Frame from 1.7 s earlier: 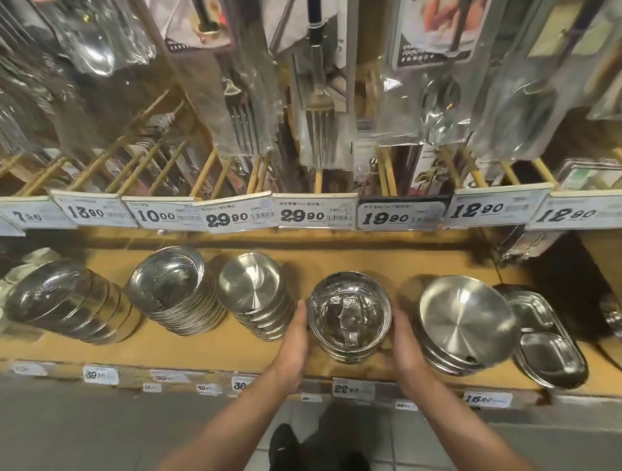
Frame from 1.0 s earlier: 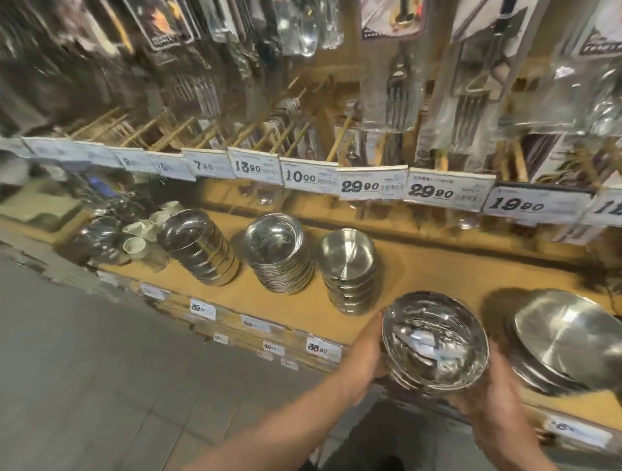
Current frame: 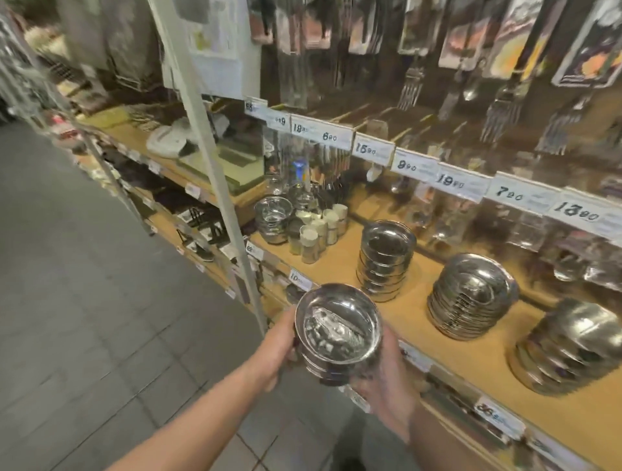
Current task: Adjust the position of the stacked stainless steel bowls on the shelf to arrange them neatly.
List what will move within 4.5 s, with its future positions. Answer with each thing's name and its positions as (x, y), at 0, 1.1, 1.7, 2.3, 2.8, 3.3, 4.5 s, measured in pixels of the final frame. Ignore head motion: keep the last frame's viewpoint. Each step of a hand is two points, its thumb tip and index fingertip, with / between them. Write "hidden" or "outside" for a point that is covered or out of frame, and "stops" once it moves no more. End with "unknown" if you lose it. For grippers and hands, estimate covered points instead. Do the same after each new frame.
stack of wide polished steel bowls: (337, 333) (327, 262) (331, 257) stops
left hand: (305, 300)/(322, 308) (311, 237)/(328, 248) (307, 241)/(318, 251) (305, 241)/(316, 248) (344, 296)/(348, 309) outside outside
right hand: (384, 321)/(361, 313) (352, 266)/(349, 271) (350, 271)/(346, 271) (348, 268)/(344, 268) (449, 373)/(439, 364) outside outside

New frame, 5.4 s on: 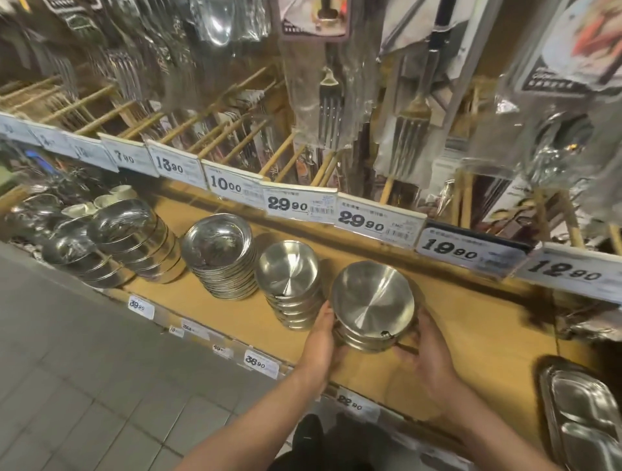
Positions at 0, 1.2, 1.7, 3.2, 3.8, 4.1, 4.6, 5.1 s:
tall stack of thin-rimmed steel bowls: (222, 255) (222, 255) (225, 254) (173, 340) outside (489, 440) (504, 349) (502, 336)
left hand: (337, 304)/(350, 293) (158, 282)/(169, 282) (192, 251)/(206, 247) (99, 308)/(142, 308) outside (445, 387)/(467, 383) (472, 323)/(485, 317) (479, 324)/(480, 304)
right hand: (418, 308)/(406, 301) (250, 320)/(243, 313) (237, 266)/(254, 258) (216, 368)/(230, 334) outside outside/(544, 436) (568, 368)/(532, 341) (559, 354)/(526, 330)

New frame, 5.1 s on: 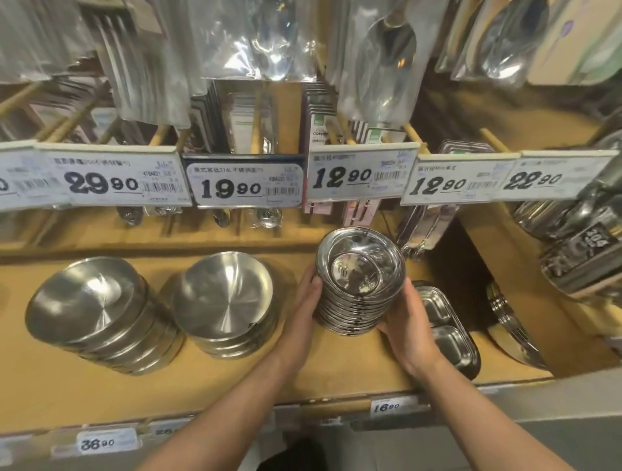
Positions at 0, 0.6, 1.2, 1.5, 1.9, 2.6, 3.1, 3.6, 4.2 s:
stack of wide brushed steel bowls: (225, 304) (225, 304) (225, 304) (225, 304) (225, 304) (225, 304) (225, 304) (238, 306) outside
tall stack of thin-rimmed steel bowls: (357, 280) (357, 283) (360, 280) (367, 281) stops
left hand: (330, 275)/(331, 258) (335, 287)/(332, 265) (333, 282)/(326, 262) (345, 282)/(337, 262) (344, 287)/(330, 267) (155, 421)/(174, 397) (187, 337)/(176, 318) (190, 321)/(193, 304) outside
right hand: (399, 276)/(374, 268) (395, 286)/(378, 275) (397, 285)/(377, 277) (403, 285)/(383, 278) (417, 289)/(397, 280) (368, 391)/(347, 374) (289, 298)/(286, 278) (280, 276)/(263, 271) (253, 430)/(221, 426)

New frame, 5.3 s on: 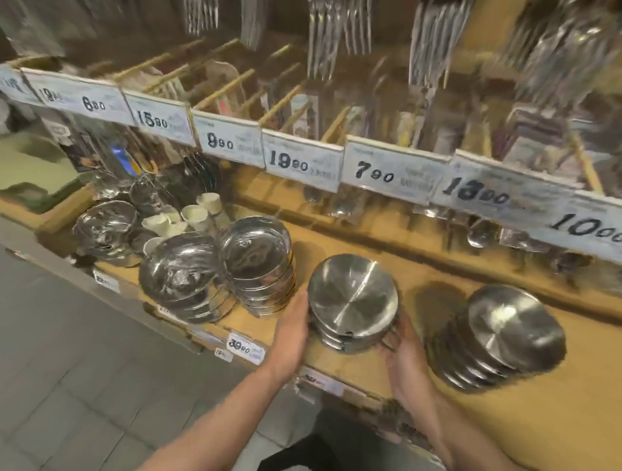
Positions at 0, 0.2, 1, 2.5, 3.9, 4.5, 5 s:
stack of small brushed steel bowls: (496, 338) (496, 338) (496, 338) (616, 345) outside stops
left hand: (310, 286)/(329, 280) (311, 284)/(329, 274) (403, 382)/(420, 390) (581, 312)/(608, 325) (614, 326)/outside (609, 328)/outside (616, 332)/outside
right hand: (394, 307)/(386, 291) (391, 304)/(383, 286) outside/(571, 451) outside outside outside outside

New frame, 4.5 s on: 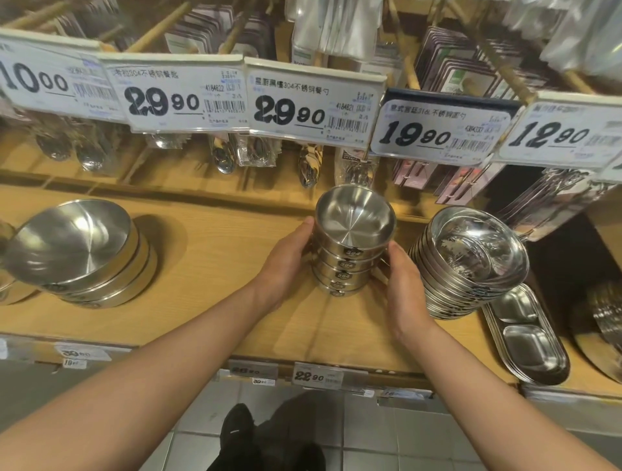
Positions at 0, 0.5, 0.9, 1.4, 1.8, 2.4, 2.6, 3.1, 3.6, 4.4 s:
left hand: (312, 220)/(339, 229) (316, 222)/(337, 232) (312, 225)/(336, 235) (313, 203)/(333, 216) (314, 202)/(330, 218) (307, 217)/(317, 221) (281, 257)/(293, 249) (216, 234)/(237, 230) outside outside
right hand: (386, 241)/(364, 231) (387, 238)/(362, 235) (386, 236)/(362, 233) (390, 226)/(366, 220) (392, 229)/(368, 222) (417, 230)/(394, 220) (442, 252)/(422, 251) outside/(604, 375) outside (49, 325)/(41, 332)

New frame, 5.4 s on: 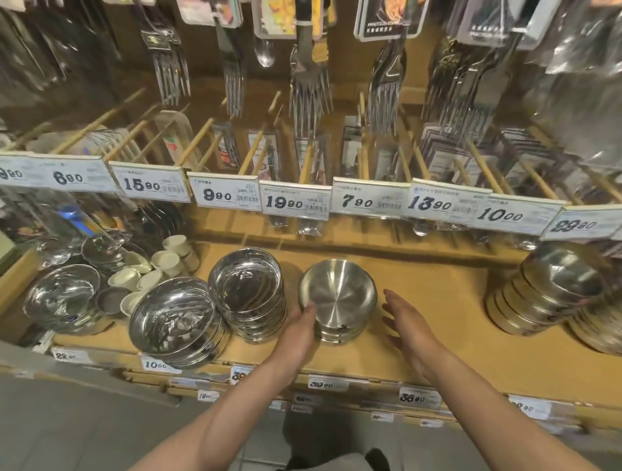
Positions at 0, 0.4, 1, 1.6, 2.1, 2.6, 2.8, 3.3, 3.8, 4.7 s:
stack of wide brushed steel bowls: (338, 299) (332, 287) (331, 273) stops
stack of medium polished steel bowls: (249, 293) (249, 293) (249, 293) (254, 292) (277, 306) (287, 314) (287, 317) (329, 332) (428, 310) (413, 276)
left hand: (314, 301)/(311, 287) (316, 293)/(307, 276) (287, 352)/(292, 348) (229, 325)/(246, 309) (245, 337)/(258, 327) (257, 310)/(274, 310) (256, 310)/(269, 306) (293, 327)/(316, 327) (408, 298)/(418, 308) (393, 265)/(406, 274)
right hand: (388, 294)/(383, 289) (362, 279)/(346, 282) (344, 321)/(336, 326) (290, 290)/(288, 287) (310, 309)/(299, 302) (326, 307)/(311, 302) (324, 310)/(308, 303) (363, 325)/(344, 324) (471, 307)/(445, 306) (448, 266)/(427, 270)

